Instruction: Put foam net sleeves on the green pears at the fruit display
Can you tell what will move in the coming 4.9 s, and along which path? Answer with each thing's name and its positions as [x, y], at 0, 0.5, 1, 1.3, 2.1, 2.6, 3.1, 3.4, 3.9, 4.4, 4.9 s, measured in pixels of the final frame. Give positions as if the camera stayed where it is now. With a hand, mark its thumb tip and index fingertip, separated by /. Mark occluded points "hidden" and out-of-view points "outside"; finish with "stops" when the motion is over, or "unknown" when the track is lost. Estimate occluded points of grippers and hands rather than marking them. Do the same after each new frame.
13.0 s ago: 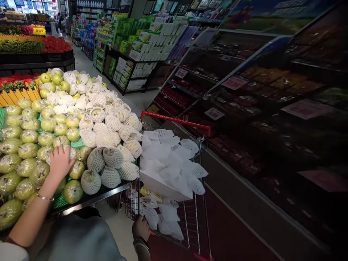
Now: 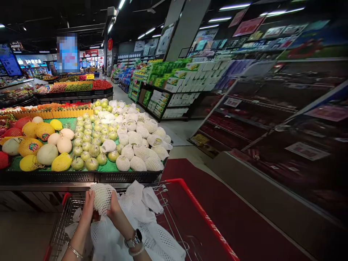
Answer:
green pear in white foam net: [102, 198] [101, 199] [101, 202] [108, 202] [110, 198] [101, 202] [101, 199] [107, 195] [111, 157] [114, 163] [112, 163]
left hand: [94, 190]/[94, 190] [92, 191]/[98, 191] [95, 194]/[92, 193] [110, 206]/[103, 198] [99, 206]/[89, 180] [91, 196]/[95, 195] [96, 197]/[90, 189] [106, 202]/[97, 182] [113, 161]/[107, 153] [116, 167]/[111, 160] [114, 165]/[107, 158]
right hand: [107, 208]/[105, 188] [112, 205]/[105, 200] [108, 216]/[103, 197] [104, 209]/[107, 191] [118, 205]/[107, 195] [109, 207]/[106, 209] [103, 210]/[108, 194] [112, 204]/[113, 193] [146, 207]/[139, 204] [140, 221]/[137, 216] [137, 225]/[134, 222]

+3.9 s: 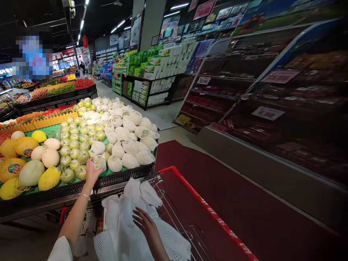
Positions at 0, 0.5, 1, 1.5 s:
green pear in white foam net: [98, 163] [103, 168] [102, 169] [101, 171]
left hand: [102, 167]/[94, 159] [107, 172]/[100, 165] [104, 171]/[96, 164] [111, 207]/[113, 206]
right hand: [142, 210]/[135, 207] [140, 225]/[137, 220] [138, 230]/[135, 226] [140, 232]/[133, 221]

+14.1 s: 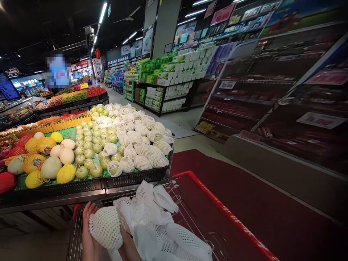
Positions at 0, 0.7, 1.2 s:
white foam net sleeve: [107, 228] [113, 227] [110, 245]
large green pear: [106, 225] [113, 227] [111, 242]
left hand: [88, 208]/[90, 204] [98, 219]/[103, 210] [99, 222]/[104, 228]
right hand: [122, 221]/[111, 211] [123, 208]/[111, 208] [110, 222]/[103, 225]

